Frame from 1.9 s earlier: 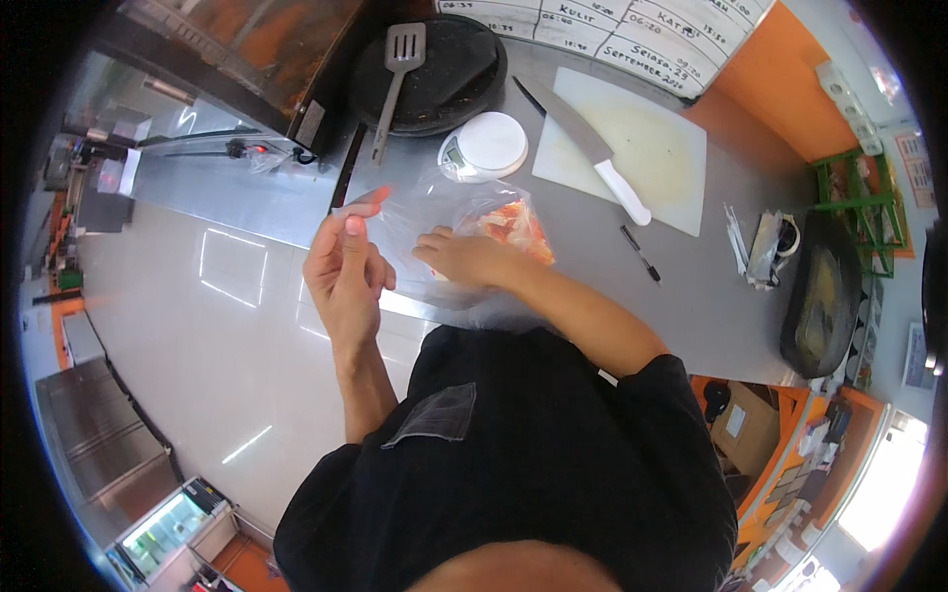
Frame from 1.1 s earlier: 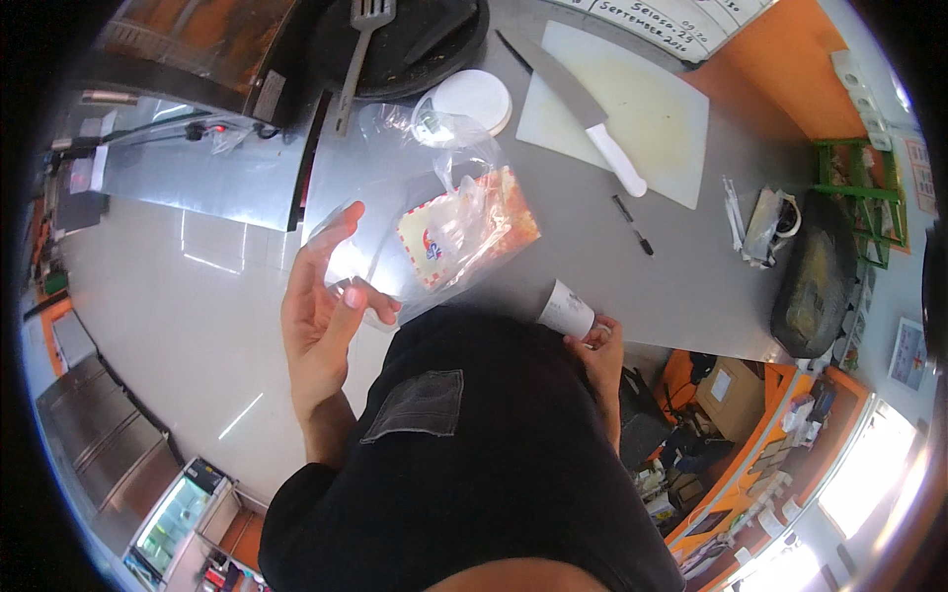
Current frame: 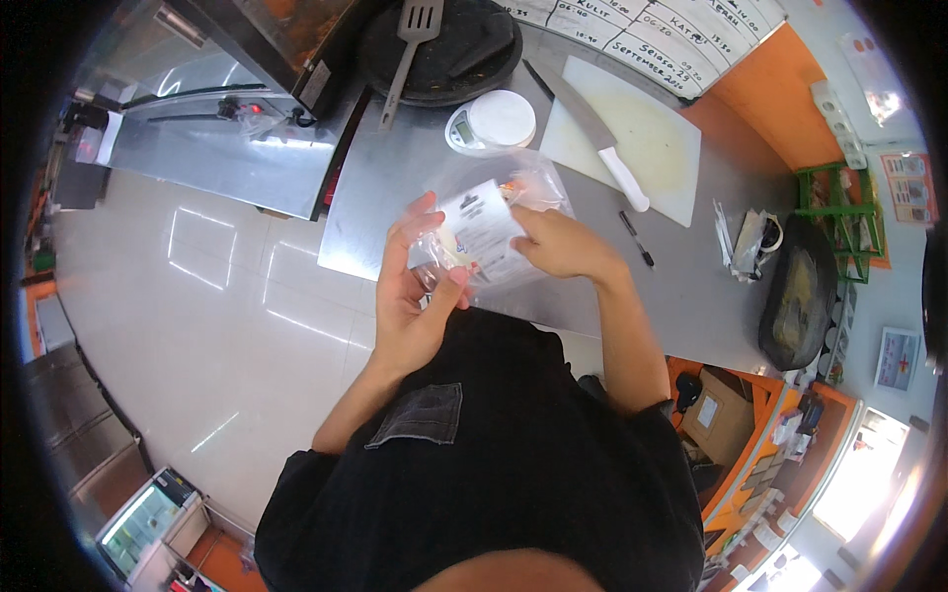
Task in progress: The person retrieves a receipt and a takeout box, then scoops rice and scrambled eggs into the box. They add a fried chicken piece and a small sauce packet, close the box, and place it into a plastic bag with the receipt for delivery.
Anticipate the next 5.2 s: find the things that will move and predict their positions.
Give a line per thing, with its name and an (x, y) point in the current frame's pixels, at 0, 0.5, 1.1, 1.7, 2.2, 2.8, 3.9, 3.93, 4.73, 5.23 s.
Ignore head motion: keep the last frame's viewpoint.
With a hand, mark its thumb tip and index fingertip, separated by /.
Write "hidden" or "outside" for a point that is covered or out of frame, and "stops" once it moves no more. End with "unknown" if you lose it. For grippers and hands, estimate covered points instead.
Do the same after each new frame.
clear plastic bag: (489, 222) (493, 230) (497, 222) (495, 228) (493, 223) (497, 220) (496, 227) (494, 230) (445, 227) (442, 176)
white paper receipt: (483, 237) (498, 228) (477, 230) (480, 238) (463, 231) (475, 235) stops
left hand: (458, 272)/(439, 215) (460, 261)/(441, 207) (461, 255)/(447, 199) (478, 262)/(469, 211) (460, 247)/(444, 199) (463, 247)/(449, 201) (456, 264)/(435, 195) (450, 266)/(429, 196) (410, 258)/(389, 185) (389, 230)/(366, 177)
right hand: (511, 249)/(515, 231) (511, 222)/(514, 215) (499, 240)/(498, 220) (535, 271)/(526, 266) (485, 249)/(481, 195) (509, 260)/(480, 221) (530, 215)/(525, 205) (526, 216)/(523, 208) (419, 253)/(416, 248) (402, 234)/(402, 224)

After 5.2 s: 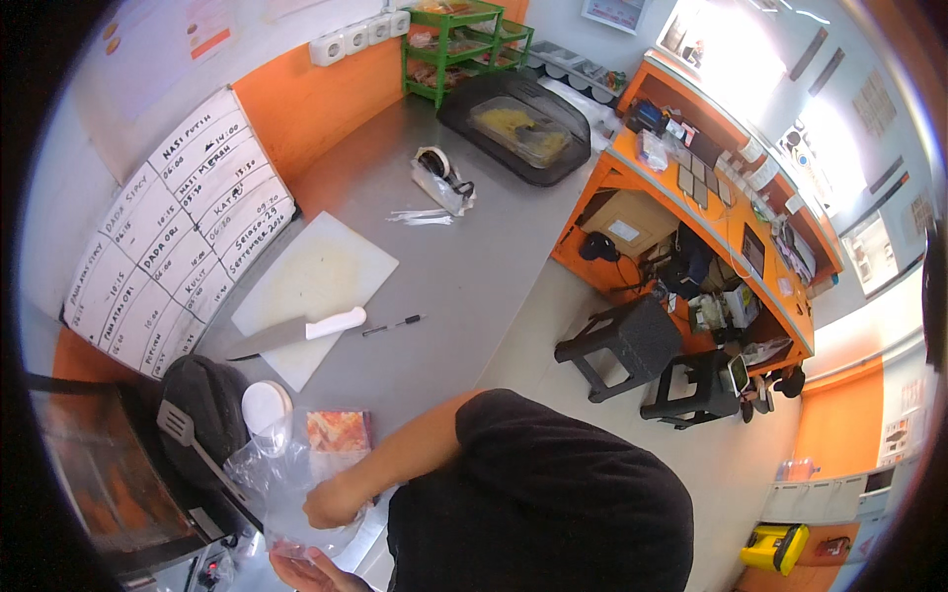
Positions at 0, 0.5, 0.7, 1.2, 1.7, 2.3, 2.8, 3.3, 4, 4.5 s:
orange printed takeout box: (339, 456) (339, 456) (339, 456) (339, 456) (342, 449) (345, 442) (348, 452) (416, 470) (409, 496) (379, 451)
clear plastic bag: (293, 481) (295, 485) (298, 480) (330, 453) (345, 446) (360, 469) (343, 470) (383, 515) (366, 535) (344, 478)
white paper receipt: (334, 485) (334, 485) (334, 485) (334, 485) hidden hidden hidden hidden (384, 497) (331, 421)
left hand: (311, 546)/(273, 543) (369, 516)/(288, 528) (370, 507)/(296, 509) (354, 476)/(287, 480) (356, 475)/(324, 458) (375, 472)/(324, 460) (364, 446)/(333, 422) (393, 497)/(397, 467) (347, 503)/(354, 441) (318, 440)/(315, 411)
right hand: (338, 518)/(332, 513) (346, 521)/(340, 515) (347, 511)/(339, 506) (349, 410)/(341, 412) (381, 449)/(324, 423) (362, 477)/(338, 468) (325, 529)/(316, 511) (343, 395)/(335, 420) (384, 406)/(336, 400) (430, 446)/(405, 401)

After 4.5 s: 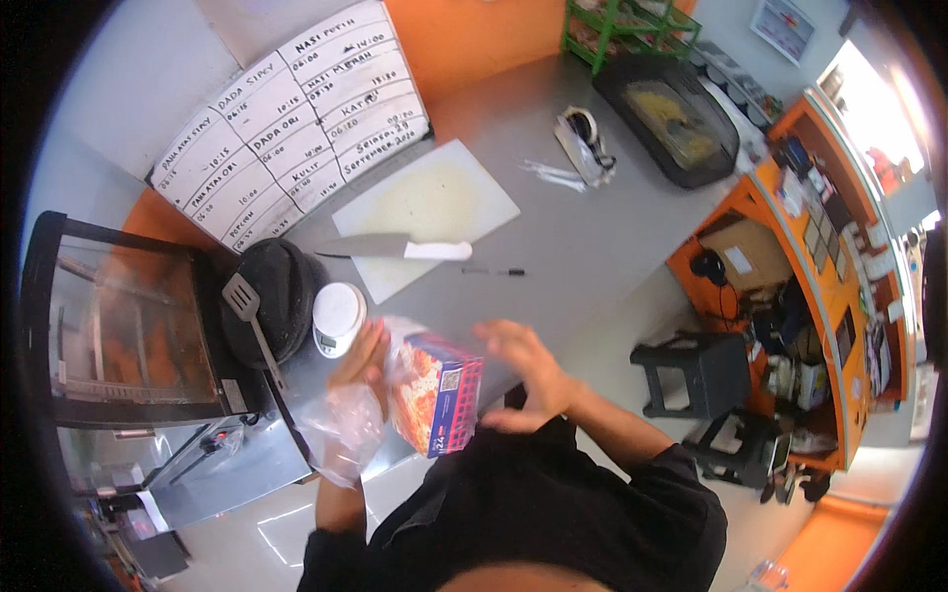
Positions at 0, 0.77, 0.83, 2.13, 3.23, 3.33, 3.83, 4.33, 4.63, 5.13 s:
orange printed takeout box: (434, 394) (415, 371) stops
clear plastic bag: (388, 407) (413, 401) (417, 408) (402, 375) (427, 397) (428, 398) (432, 391) (432, 391) (431, 389) (427, 398)
white paper receipt: (397, 348) hidden hidden (395, 368) stops
thin white zip tie: hidden (537, 174) (535, 170) (470, 345) (416, 376) (419, 376) (425, 373) (425, 371) (425, 370) (414, 376)
left hand: (378, 363)/(385, 333) (403, 383)/(391, 373) (404, 384)/(392, 374) (418, 366)/(406, 366) (410, 380)/(404, 368) (413, 378)/(406, 370) (419, 384)/(416, 379) (418, 383)/(416, 380) (419, 383)/(415, 382) (410, 383)/(411, 374)
right hand: (487, 408)/(482, 357) (528, 161)/(525, 159) (532, 151)/(530, 149) (482, 329)/(478, 329) (425, 378)/(421, 373) (430, 378)/(426, 373) (437, 370)/(436, 363) (436, 370)/(437, 362) (436, 370)/(436, 362) (422, 382)/(419, 378)

